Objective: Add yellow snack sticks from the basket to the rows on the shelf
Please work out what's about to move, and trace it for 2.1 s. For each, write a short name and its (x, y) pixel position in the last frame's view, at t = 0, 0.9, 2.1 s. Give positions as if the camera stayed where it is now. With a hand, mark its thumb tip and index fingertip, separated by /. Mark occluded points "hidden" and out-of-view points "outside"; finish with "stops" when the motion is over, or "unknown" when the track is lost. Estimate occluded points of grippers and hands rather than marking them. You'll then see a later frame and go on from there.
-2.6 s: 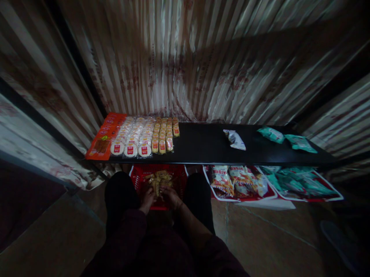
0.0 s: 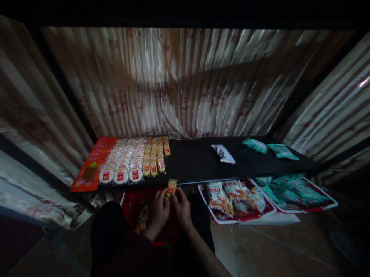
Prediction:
yellow wrapped snack stick: (171, 188) (175, 168) (172, 160)
left hand: (166, 199)/(169, 190) (172, 178)/(173, 170) (176, 168)/(175, 163)
right hand: (173, 194)/(173, 188) (177, 173)/(176, 167) (175, 165)/(174, 160)

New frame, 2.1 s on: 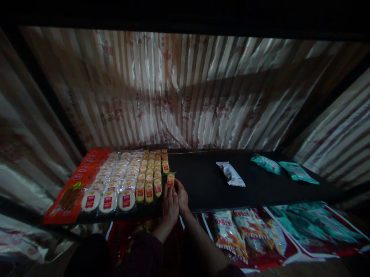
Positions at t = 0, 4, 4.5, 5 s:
yellow wrapped snack stick: (171, 181) (165, 169) (165, 169) (165, 173)
left hand: (175, 193)/(174, 185) (177, 178)/(176, 168) (176, 179)/(175, 170) (179, 188)/(179, 180)

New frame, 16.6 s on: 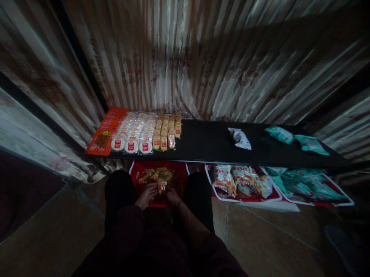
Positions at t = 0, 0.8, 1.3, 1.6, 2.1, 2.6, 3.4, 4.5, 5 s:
yellow wrapped snack stick: (161, 188) (163, 184) (163, 183) (166, 180) (170, 173) (181, 161) (183, 144) (182, 135) (181, 135)
left hand: (155, 186)/(156, 184) (158, 184)/(159, 183) (159, 182)/(159, 181) (161, 181)/(161, 179) (168, 176)/(167, 173) (175, 166)/(178, 163) (179, 155)/(183, 149) (180, 151)/(183, 143) (181, 149)/(183, 142)
right hand: (159, 191)/(159, 189) (161, 188)/(160, 185) (163, 186)/(161, 183) (165, 184)/(164, 180) (171, 179)/(173, 172) (181, 166)/(181, 162) (186, 148)/(185, 145) (183, 139)/(183, 138) (182, 138)/(181, 136)

